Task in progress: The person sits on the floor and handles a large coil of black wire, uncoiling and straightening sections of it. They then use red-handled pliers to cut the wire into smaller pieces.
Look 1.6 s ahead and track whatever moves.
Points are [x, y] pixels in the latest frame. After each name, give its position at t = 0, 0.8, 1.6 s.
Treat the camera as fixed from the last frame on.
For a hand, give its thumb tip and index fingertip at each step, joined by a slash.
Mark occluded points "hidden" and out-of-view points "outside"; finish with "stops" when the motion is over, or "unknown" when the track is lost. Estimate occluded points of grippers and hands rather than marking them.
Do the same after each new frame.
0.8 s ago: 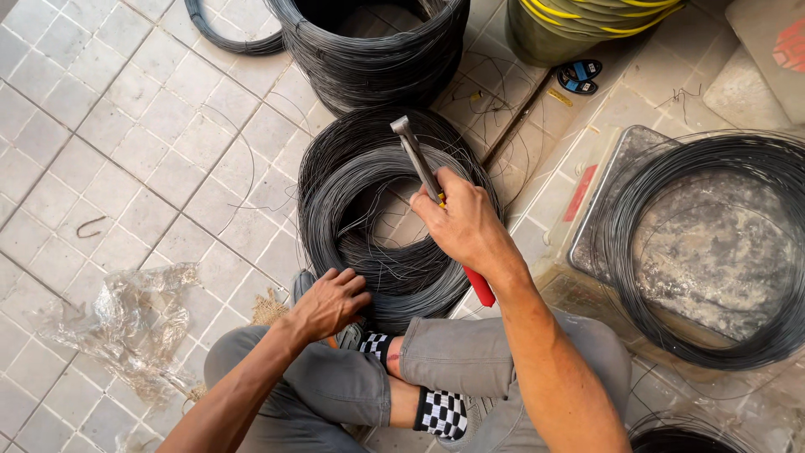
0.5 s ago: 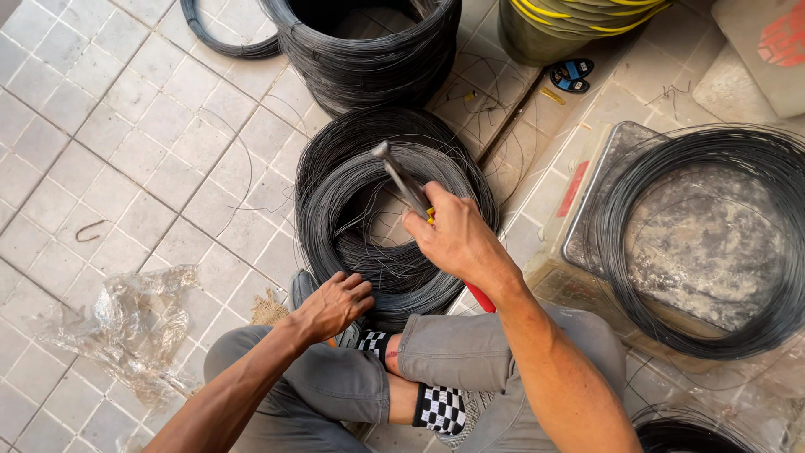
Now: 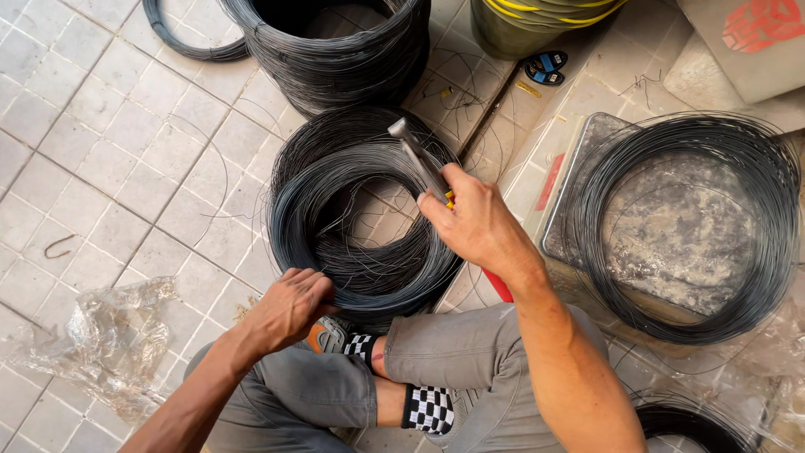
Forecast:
red-handled pliers: [448, 205] [399, 279] [401, 241]
grey-black wire coil: [365, 229] [347, 233] [328, 223]
left hand: [341, 309]/[325, 302] [341, 298]/[331, 297] [319, 280]/[315, 293]
right hand: [431, 192]/[434, 193] [406, 295]/[379, 262] [403, 246]/[373, 210]

